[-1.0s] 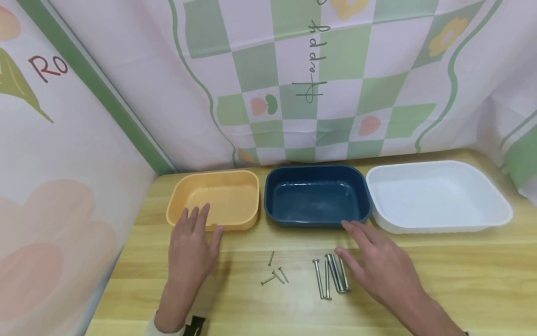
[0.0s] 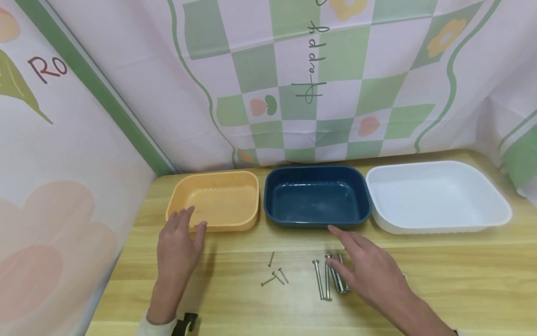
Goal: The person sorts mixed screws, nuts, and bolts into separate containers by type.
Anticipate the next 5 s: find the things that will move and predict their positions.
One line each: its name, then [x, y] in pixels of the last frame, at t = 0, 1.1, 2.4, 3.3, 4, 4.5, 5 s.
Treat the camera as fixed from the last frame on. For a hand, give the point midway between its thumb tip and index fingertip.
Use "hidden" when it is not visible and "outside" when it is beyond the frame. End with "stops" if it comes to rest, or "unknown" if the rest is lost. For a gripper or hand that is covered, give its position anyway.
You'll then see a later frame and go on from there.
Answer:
left hand: [209, 216] [199, 217] [186, 212] [178, 211] stops
right hand: [339, 243] [325, 257] [312, 265] [308, 271] [303, 271] [299, 274] [295, 276]

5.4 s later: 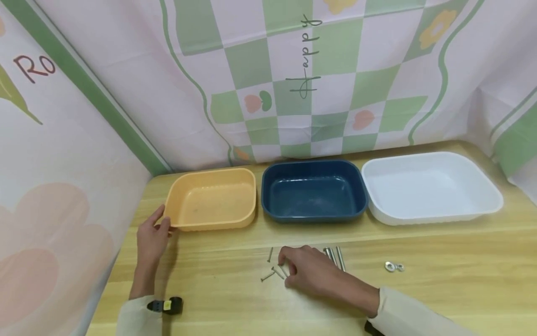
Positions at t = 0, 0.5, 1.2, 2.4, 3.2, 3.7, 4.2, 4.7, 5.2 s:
small silver screw: [283, 271] [280, 271] [279, 271] [279, 273] [279, 274] [276, 269] [274, 265] [272, 261] [269, 254]
right hand: [294, 274] [294, 275] [295, 275] [299, 274] [300, 274] [298, 272] [295, 269] [291, 263] [286, 257]

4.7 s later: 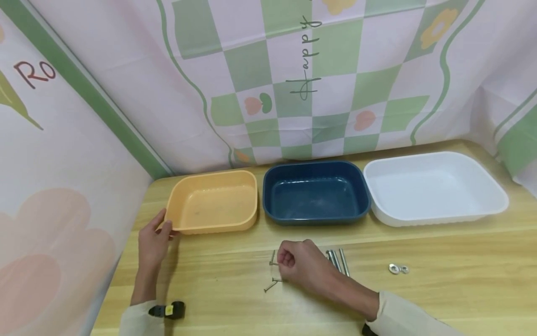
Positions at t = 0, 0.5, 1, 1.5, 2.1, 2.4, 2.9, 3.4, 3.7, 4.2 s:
small silver screw: [274, 264] [271, 257] [267, 257] [267, 251] [267, 238] [263, 236] [260, 231] [260, 224] [257, 224] [254, 217]
right hand: [293, 266] [289, 260] [285, 259] [285, 254] [282, 241] [279, 238] [275, 234] [274, 228] [272, 227] [270, 221]

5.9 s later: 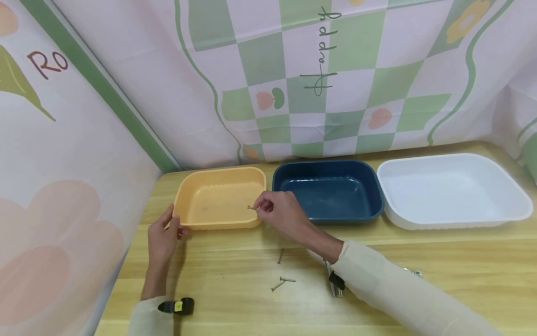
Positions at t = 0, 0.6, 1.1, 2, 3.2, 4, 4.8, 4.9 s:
right hand: [268, 211] [263, 210] [262, 209] [260, 208] [258, 210] stops

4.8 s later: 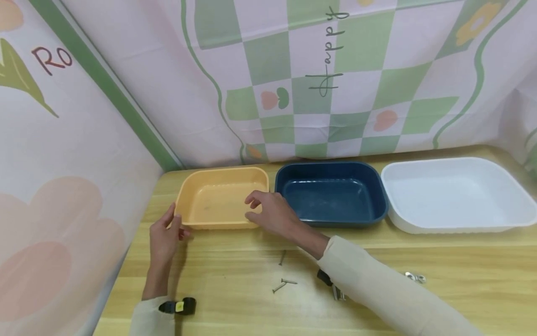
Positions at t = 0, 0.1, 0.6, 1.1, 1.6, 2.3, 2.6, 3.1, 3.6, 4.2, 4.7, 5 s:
right hand: [257, 209] [257, 210] [260, 212] [262, 217] [266, 218] [268, 221] [269, 224] [270, 225] [273, 230] [277, 232] [281, 233] [283, 234]

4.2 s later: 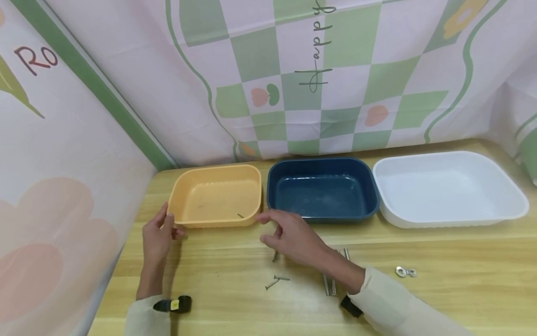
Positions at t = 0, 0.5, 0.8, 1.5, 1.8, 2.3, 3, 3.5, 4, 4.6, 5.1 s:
right hand: [268, 229] [273, 230] [275, 231] [281, 238] [282, 240] [283, 246] [286, 251] [287, 259] [288, 266] stops

